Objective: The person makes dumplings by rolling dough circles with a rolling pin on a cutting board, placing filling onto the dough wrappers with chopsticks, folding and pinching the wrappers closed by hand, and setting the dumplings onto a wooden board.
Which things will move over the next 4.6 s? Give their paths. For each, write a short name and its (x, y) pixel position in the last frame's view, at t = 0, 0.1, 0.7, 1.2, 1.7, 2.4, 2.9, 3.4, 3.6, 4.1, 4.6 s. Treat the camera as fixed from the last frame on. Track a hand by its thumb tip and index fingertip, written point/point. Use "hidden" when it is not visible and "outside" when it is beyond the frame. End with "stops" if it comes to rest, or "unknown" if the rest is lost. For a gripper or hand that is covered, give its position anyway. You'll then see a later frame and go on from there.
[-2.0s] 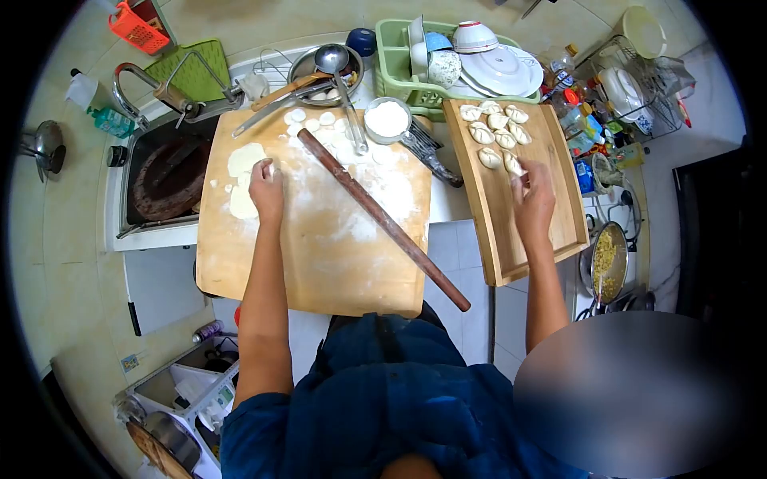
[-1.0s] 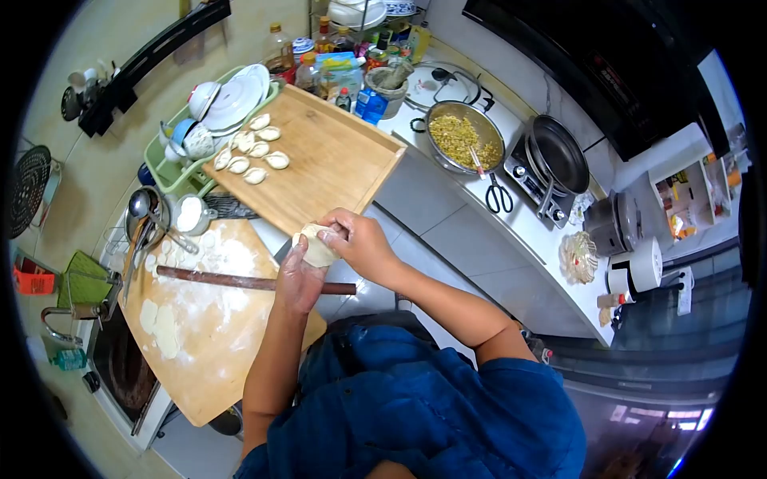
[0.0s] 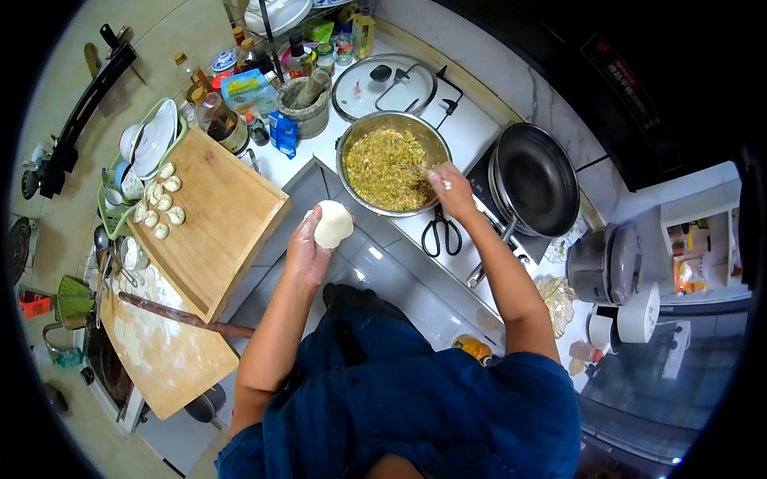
round dough wrapper / dumpling: (332, 224) (333, 217) (340, 202) (346, 194) (350, 186) (372, 171) (354, 175) (357, 178) (367, 178) (371, 174) (375, 170)
pair of white chopsticks: (436, 180) (441, 185) (450, 177) (439, 178) (424, 183) (426, 185) (442, 195) (449, 188) (440, 187) stops
left hand: (317, 206)/(329, 205) (314, 200)/(328, 199) (328, 187)/(338, 186) (332, 179)/(342, 178) (335, 172)/(349, 169) (352, 161)/(369, 154) (334, 165)/(350, 159) (338, 166)/(353, 162) (350, 164)/(365, 160) (354, 159)/(371, 156) (357, 157)/(373, 154)
right hand: (433, 173)/(434, 178) (443, 174)/(441, 186) (470, 165)/(458, 177) (456, 165)/(443, 174) (460, 179)/(446, 182) (467, 178)/(448, 185) (465, 181)/(452, 190) (486, 189)/(472, 193) (482, 187)/(466, 192) (486, 187)/(466, 194) (492, 190)/(467, 193)

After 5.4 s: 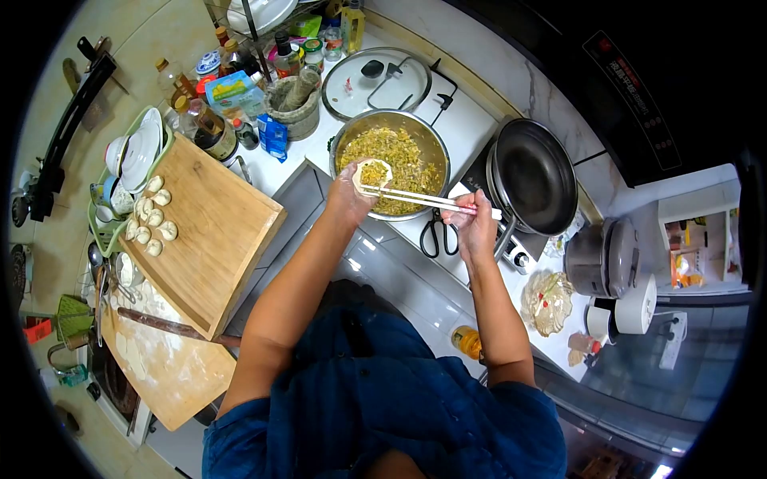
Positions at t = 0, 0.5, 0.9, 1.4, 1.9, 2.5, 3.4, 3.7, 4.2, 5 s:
round dough wrapper / dumpling: (373, 176) (370, 180) (374, 188) (383, 196) (385, 194) (385, 193) (387, 198) (380, 198) (377, 200) (372, 212)
pair of white chopsticks: (429, 200) (441, 184) (418, 205) (404, 193) stops
left hand: (349, 164)/(370, 158) (351, 165)/(370, 160) (359, 173)/(369, 167) (369, 178)/(386, 173) (365, 179)/(382, 173) (372, 182)/(384, 175) (384, 187)/(386, 181) (394, 207)/(387, 186) (373, 212)/(362, 190) (367, 224)/(361, 199)
right hand: (483, 191)/(459, 203) (500, 188)/(476, 193) (418, 223)/(420, 221) (400, 201)/(397, 189) (401, 226)/(394, 215) (402, 207)/(400, 192) (401, 193)/(398, 180) (401, 191)/(400, 180) (411, 195)/(400, 188) (399, 220)/(403, 210)

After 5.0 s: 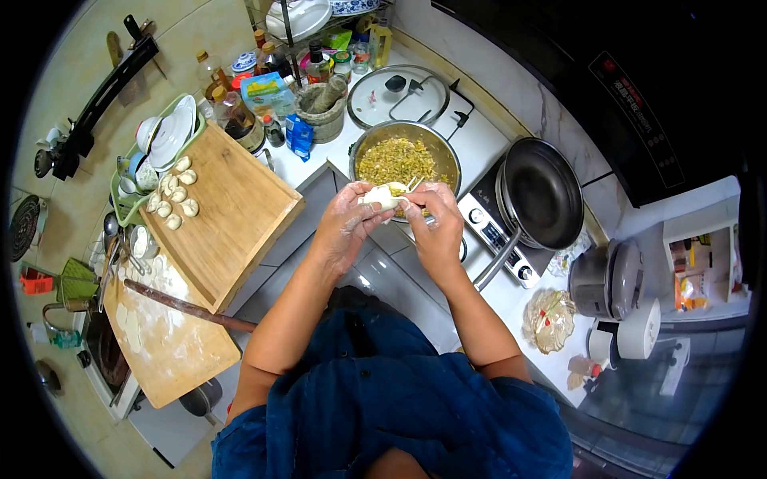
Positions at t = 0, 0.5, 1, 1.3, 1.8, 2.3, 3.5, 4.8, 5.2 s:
round dough wrapper / dumpling: (383, 196) (388, 197) (385, 197) (388, 200) (388, 201) (385, 202) (387, 194) (341, 230) (277, 275)
left hand: (378, 206)/(375, 186) (382, 205)/(377, 187) (384, 205)/(380, 187) (386, 207)/(380, 189) (390, 211)/(383, 190) (392, 215)/(390, 194) (385, 207)/(380, 198) (353, 244)/(355, 224) (291, 284)/(292, 268)
right hand: (407, 206)/(411, 197) (415, 198)/(415, 193) (407, 204)/(409, 191) (411, 200)/(413, 190) (408, 203)/(412, 187) (409, 198)/(406, 188) (401, 204)/(400, 183) (352, 229)/(349, 221) (277, 274)/(273, 264)

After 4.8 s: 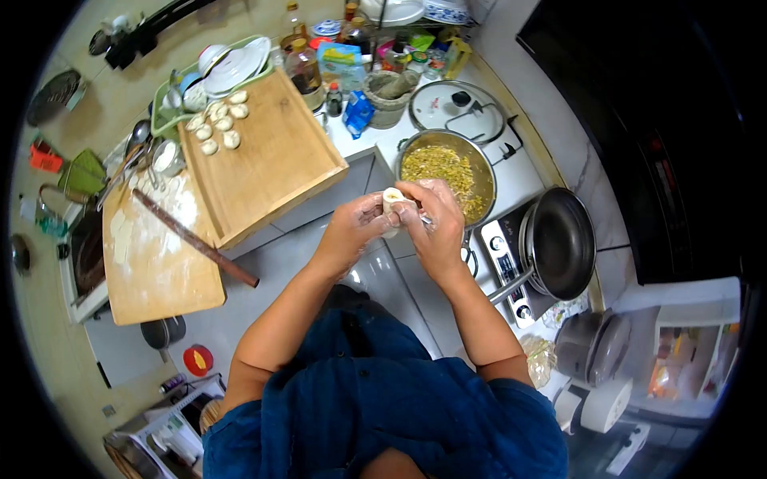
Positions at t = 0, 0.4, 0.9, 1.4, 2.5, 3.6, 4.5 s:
round dough wrapper / dumpling: (393, 201) (331, 217) (215, 243) (159, 264) (150, 227) (155, 222) (168, 141)
left hand: (401, 217)/(405, 202) (324, 237)/(327, 223) (192, 263)/(193, 243) (129, 280)/(134, 265) (125, 229)/(130, 223) (118, 204)/(138, 190) (113, 239)/(126, 231)
right hand: (405, 203)/(405, 195) (317, 220)/(317, 210) (181, 248)/(177, 231) (131, 281)/(128, 276) (130, 238)/(120, 229) (125, 218)/(120, 213) (147, 141)/(146, 140)

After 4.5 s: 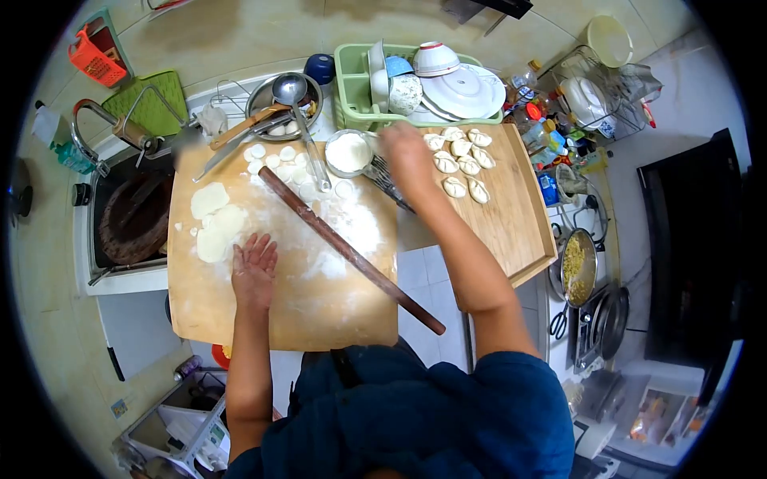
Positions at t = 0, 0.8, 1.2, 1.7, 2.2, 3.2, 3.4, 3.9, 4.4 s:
round dough wrapper / dumpling: (381, 141) (465, 209) stops
round dough wrapper / dumpling: (226, 222) (226, 222) (226, 222) (233, 221) (250, 230) (332, 290) (351, 296) (522, 338) (554, 317)
left hand: (234, 244)/(256, 234) (197, 243)/(199, 242) (221, 222)/(213, 222) (222, 220)/(220, 216) (251, 226)/(248, 215) (321, 276)/(332, 269) (349, 296)/(354, 273) (524, 334)/(526, 322) (559, 310)/(556, 305)
right hand: (391, 143)/(386, 139) (459, 207)/(457, 186) (337, 274)/(330, 263) (317, 300)/(312, 290) (298, 292)/(294, 274) (347, 327)/(344, 311) (450, 340)/(457, 328) (570, 344)/(584, 330) (580, 295)/(582, 294)

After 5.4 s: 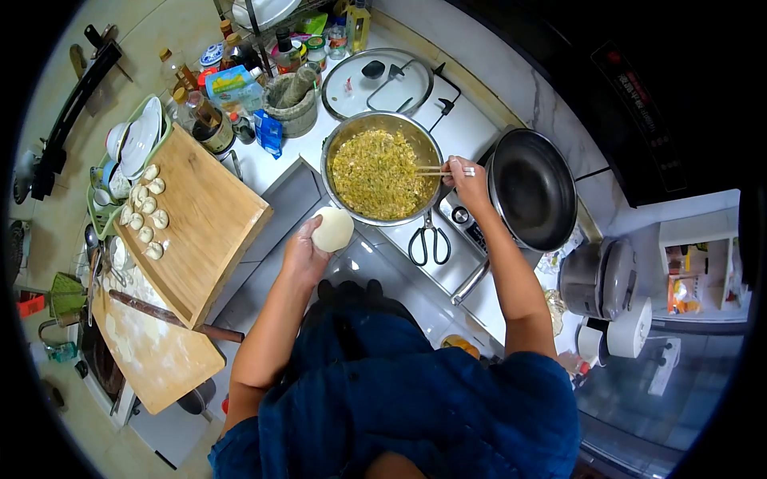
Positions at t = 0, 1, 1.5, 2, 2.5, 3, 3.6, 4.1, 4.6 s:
round dough wrapper / dumpling: (332, 229) (354, 182) (362, 175) (360, 177) (357, 182) (366, 181) (371, 183) (364, 187) (365, 187)
pair of white chopsticks: (441, 171) (430, 177) (434, 186) (424, 181) (402, 216) hidden hidden hidden hidden
left hand: (318, 216)/(328, 212) (336, 170)/(349, 165) (340, 167)/(358, 161) (338, 165)/(352, 159) (337, 170)/(352, 165) (350, 169)/(365, 165) (362, 174)/(373, 166) (347, 167)/(370, 165) (378, 197)/(374, 173)
right hand: (453, 158)/(445, 172) (468, 170)/(452, 175) (477, 175)/(457, 186) (478, 174)/(461, 183) (409, 230)/(403, 223) (382, 214)/(375, 202) (384, 190)/(387, 182) (383, 179)/(385, 172) (384, 187)/(388, 167)

